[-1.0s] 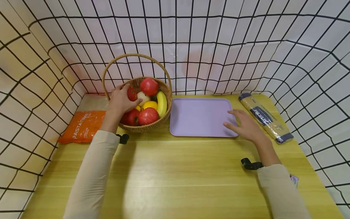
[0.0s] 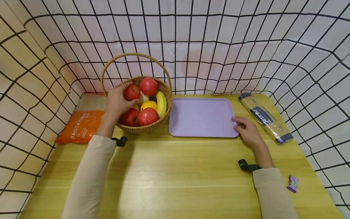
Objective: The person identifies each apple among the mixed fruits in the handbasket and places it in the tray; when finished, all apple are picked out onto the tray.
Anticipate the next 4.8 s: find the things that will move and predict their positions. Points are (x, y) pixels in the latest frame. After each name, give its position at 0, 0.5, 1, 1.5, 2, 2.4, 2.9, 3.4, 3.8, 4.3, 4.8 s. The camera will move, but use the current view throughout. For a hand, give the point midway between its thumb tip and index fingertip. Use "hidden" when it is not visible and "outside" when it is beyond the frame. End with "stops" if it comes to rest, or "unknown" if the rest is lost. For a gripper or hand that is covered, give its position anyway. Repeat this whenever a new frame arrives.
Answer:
red apple: (132, 93) (138, 94) (153, 95) (173, 99) (191, 103) stops
left hand: (138, 91) (144, 92) (158, 93) (177, 97) (194, 101) (194, 101) (193, 101) (195, 103) (197, 104) (179, 99) (165, 90)

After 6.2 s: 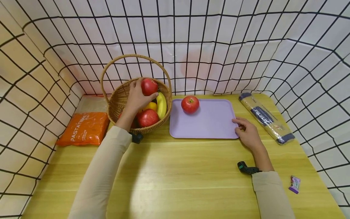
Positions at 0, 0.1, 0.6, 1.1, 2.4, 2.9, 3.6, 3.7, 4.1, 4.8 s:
red apple: (149, 87) (149, 87) (149, 87) (150, 91) (153, 95) (163, 98) (201, 105) (205, 105) (212, 104) (213, 104)
left hand: (153, 85) (152, 85) (150, 86) (153, 91) (159, 93) (168, 97) (204, 102) (207, 102) (215, 101) (214, 102)

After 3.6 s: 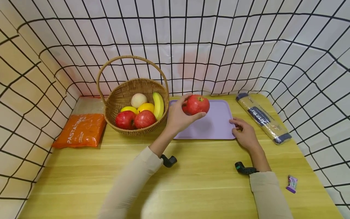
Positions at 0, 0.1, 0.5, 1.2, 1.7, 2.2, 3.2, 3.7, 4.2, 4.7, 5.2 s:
red apple: (198, 106) (201, 105) (209, 104) stops
left hand: (201, 103) (204, 103) (212, 101) (211, 103) (212, 106) (206, 109) (149, 108) (136, 111) (135, 114) (138, 119) (140, 123)

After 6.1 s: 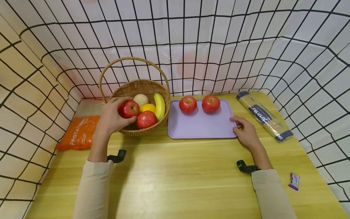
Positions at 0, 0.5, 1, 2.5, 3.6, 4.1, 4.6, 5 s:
red apple: (129, 109) (132, 104) (147, 102) (190, 118) (189, 122) stops
left hand: (137, 108) (138, 101) (150, 99) (195, 114) (193, 118) (193, 120) (174, 118) (162, 115)

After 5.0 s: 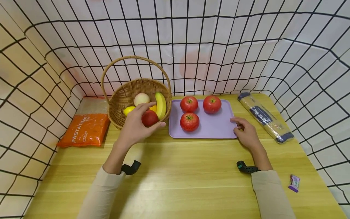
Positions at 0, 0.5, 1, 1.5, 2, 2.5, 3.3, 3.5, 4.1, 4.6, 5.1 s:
red apple: (149, 119) (149, 119) (149, 117) (149, 117) (147, 115) (146, 113) (157, 105) (162, 105) (187, 107) (209, 114) (218, 119)
left hand: (164, 114) (158, 112) (155, 110) (154, 112) (153, 114) (151, 111) (163, 104) (168, 104) (193, 106) (214, 113) (221, 119)

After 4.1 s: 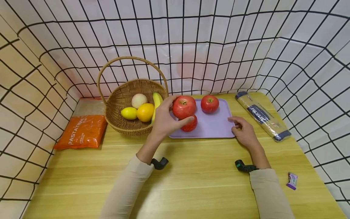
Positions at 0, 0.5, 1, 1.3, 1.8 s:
red apple: (184, 107) (206, 113) (216, 119) (214, 121) (213, 121)
left hand: (190, 106) (211, 112) (219, 118) (216, 119) (215, 119)

